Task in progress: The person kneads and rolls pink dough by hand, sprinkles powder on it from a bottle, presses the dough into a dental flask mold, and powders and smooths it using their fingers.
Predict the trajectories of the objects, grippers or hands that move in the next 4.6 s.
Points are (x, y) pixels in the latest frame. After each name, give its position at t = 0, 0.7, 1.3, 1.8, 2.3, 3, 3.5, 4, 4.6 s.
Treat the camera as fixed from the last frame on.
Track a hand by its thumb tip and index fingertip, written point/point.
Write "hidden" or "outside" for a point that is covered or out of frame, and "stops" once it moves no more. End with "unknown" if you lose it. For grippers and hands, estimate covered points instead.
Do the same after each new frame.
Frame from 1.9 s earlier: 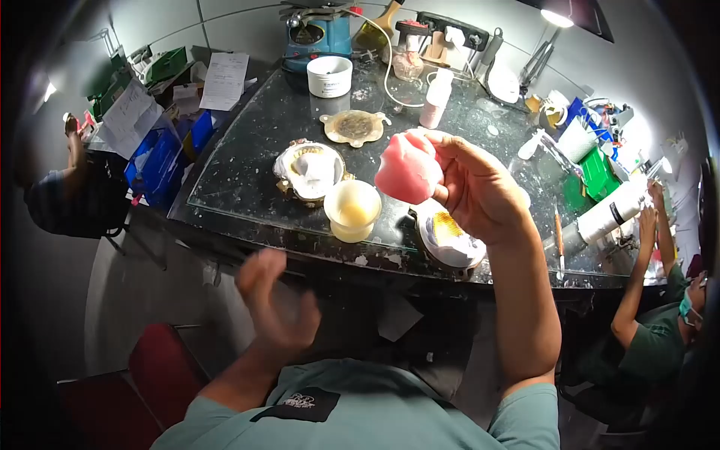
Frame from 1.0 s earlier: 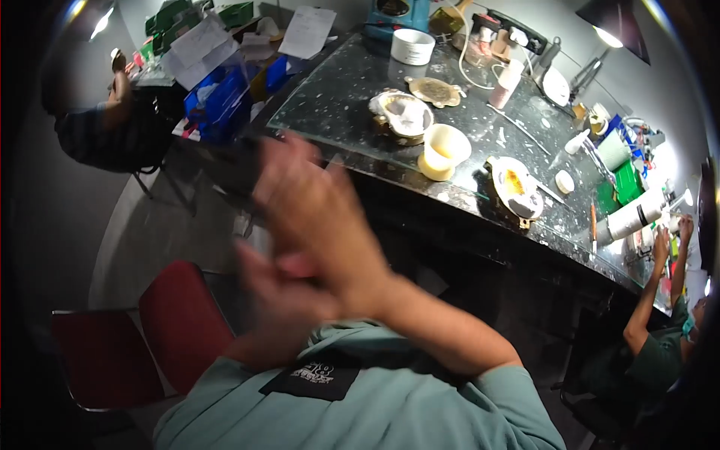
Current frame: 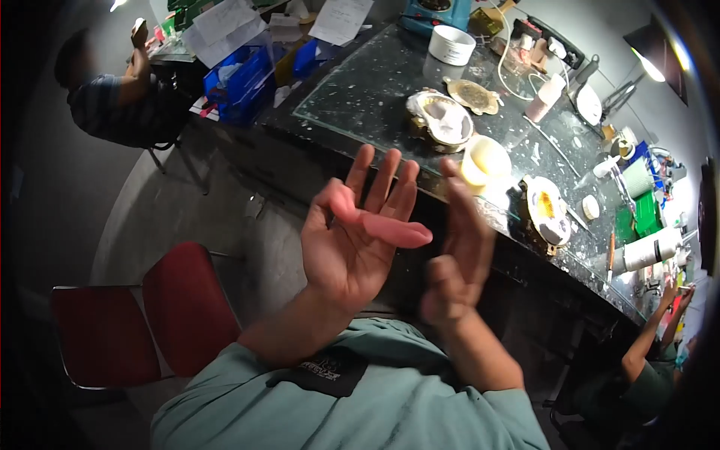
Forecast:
pink dough: (378, 226) (346, 276) (365, 214) (364, 237) (363, 273) (427, 310) (323, 263) (398, 227) (400, 294)
left hand: (335, 184)/(367, 145) (220, 222)/(279, 108) (294, 177)/(344, 156) (399, 294)/(413, 177) (252, 259)/(307, 120) (399, 265)/(418, 139) (206, 232)/(270, 85) (341, 165)/(386, 129) (396, 267)/(414, 148)
right hand: (410, 269)/(450, 162) (330, 357)/(358, 166) (414, 150)/(396, 107) (395, 238)/(428, 127) (340, 335)/(382, 154) (409, 330)/(451, 185) (322, 353)/(346, 187) (544, 247)/(550, 125) (424, 241)/(505, 101)

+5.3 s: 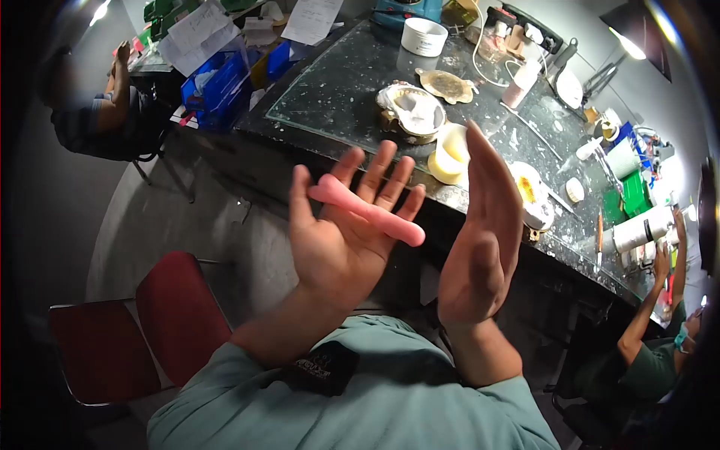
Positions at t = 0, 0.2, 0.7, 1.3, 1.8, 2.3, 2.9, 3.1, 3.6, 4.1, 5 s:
pink dough: (368, 211) (414, 266) (348, 215) (429, 276) (351, 214) (387, 198) (430, 221) (429, 219) (410, 239) (392, 327) (358, 205)
left hand: (304, 171)/(361, 145) (409, 226)/(417, 167) (305, 167)/(358, 163) (402, 241)/(391, 146) (379, 224)/(384, 174) (382, 181)/(398, 163) (406, 245)/(418, 184) (402, 238)/(413, 176) (380, 174)/(418, 170) (348, 287)/(392, 167) (317, 167)/(358, 148)
right hand: (477, 265)/(475, 131) (441, 236)/(441, 142) (384, 316)/(451, 169) (355, 338)/(400, 139) (381, 141)/(401, 82) (414, 245)/(418, 213) (441, 232)/(434, 199) (462, 204)/(439, 211) (401, 288)/(467, 207) (352, 395)/(341, 196) (397, 244)/(423, 179)

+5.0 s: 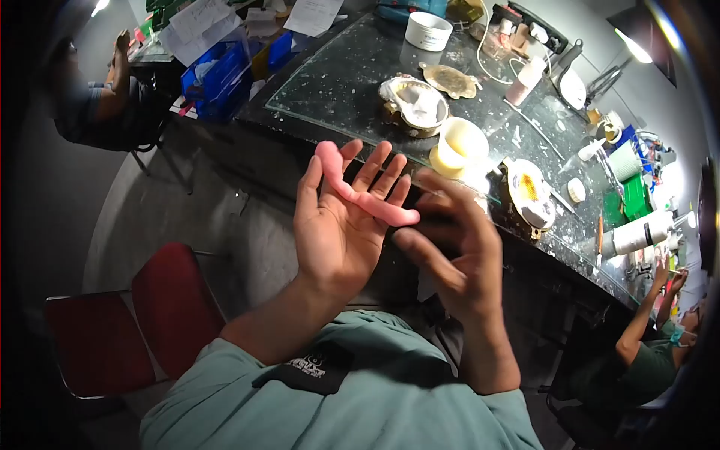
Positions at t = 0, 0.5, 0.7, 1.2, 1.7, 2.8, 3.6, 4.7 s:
pink dough: (358, 197) (414, 242) (435, 227) (428, 220) (456, 287) (372, 188) (365, 338) (477, 216)
left hand: (317, 156)/(360, 139) (430, 281)/(434, 209) (426, 261)/(425, 174) (401, 202)/(426, 177) (444, 325)/(460, 221) (313, 165)/(379, 121) (402, 330)/(447, 238) (502, 200)/(474, 119)
right hand: (398, 238)/(426, 172) (426, 255)/(416, 207) (443, 242)/(447, 212) (447, 208)/(422, 227) (424, 316)/(497, 168) (381, 200)/(415, 132) (354, 396)/(352, 213) (472, 256)/(528, 125)

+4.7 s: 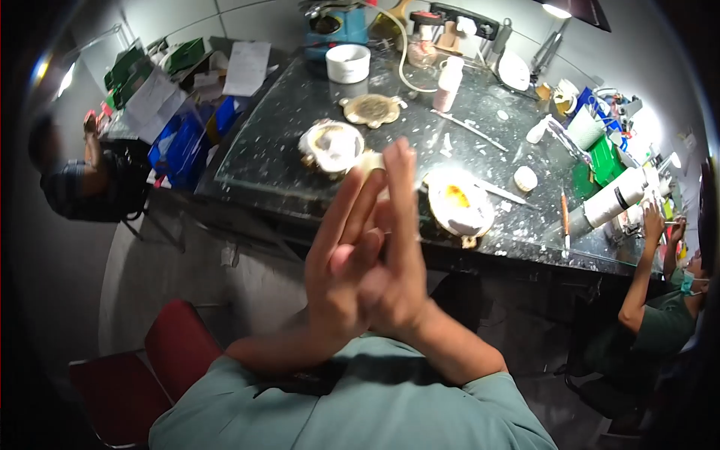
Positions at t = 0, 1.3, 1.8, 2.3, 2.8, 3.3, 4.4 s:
pink dough: (341, 260) hidden (429, 146) (456, 44) (296, 97) (357, 153) (361, 175)
left hand: (362, 241)/(344, 168) (356, 121)/(384, 106) (371, 72)/(418, 47) unknown
right hand: (331, 296)/(386, 161) (372, 108)/(384, 74) (506, 18)/(466, 19) unknown

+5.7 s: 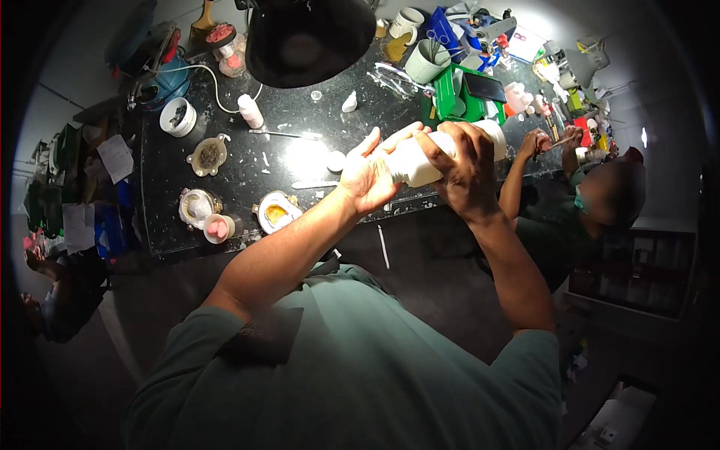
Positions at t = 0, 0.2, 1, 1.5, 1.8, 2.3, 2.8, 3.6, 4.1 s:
pink dough: (218, 228) (218, 228) (218, 228) (218, 228) (214, 231) (215, 215) (234, 208) (223, 216) (230, 241)
pale yellow flexible mixing cup: (218, 229) (218, 229) (218, 229) (218, 229) (215, 232) (197, 238) stops
left hand: (377, 125)/(422, 126) (371, 128)/(413, 126) (472, 238)/(460, 176) (189, 240)/(157, 231) (231, 242)/(194, 228) (222, 239)/(187, 213) (190, 188)/(223, 187) (178, 194)/(236, 186) (202, 236)/(228, 224)
right hand: (432, 169)/(420, 136) (424, 168)/(441, 126) (453, 214)/(460, 165) (227, 240)/(221, 219) (213, 243)/(218, 227) (212, 198)/(212, 207) (248, 224)/(243, 184) (220, 246)/(213, 169) (234, 255)/(200, 226)

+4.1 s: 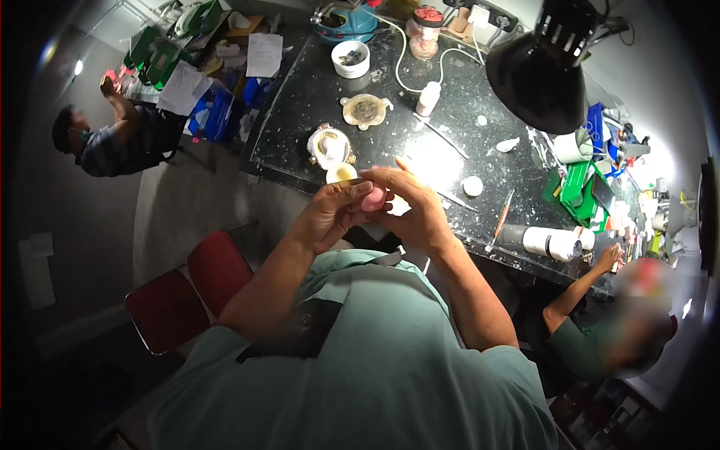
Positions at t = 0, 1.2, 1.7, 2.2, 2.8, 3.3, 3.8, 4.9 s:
pink dough: (372, 199) (348, 187) (378, 168) (386, 201) (411, 182) (406, 188) (417, 190) (393, 187)
pale yellow flexible mixing cup: (341, 175) (347, 203) (375, 197) (383, 216) (405, 199) (401, 193) (415, 194) (411, 181)
left hand: (357, 178)/(380, 183) (344, 210)/(343, 178) (370, 228)/(350, 153) (371, 230)/(375, 195) (391, 232)/(393, 161) (394, 215)/(403, 158) (411, 214)/(412, 152) (385, 200)/(389, 155)
right hand: (373, 213)/(366, 170) (351, 206)/(350, 177) (372, 221)/(378, 168) (381, 229)/(388, 195) (425, 191)/(427, 156) (437, 207)/(447, 169) (413, 219)/(436, 174) (417, 224)/(435, 175)

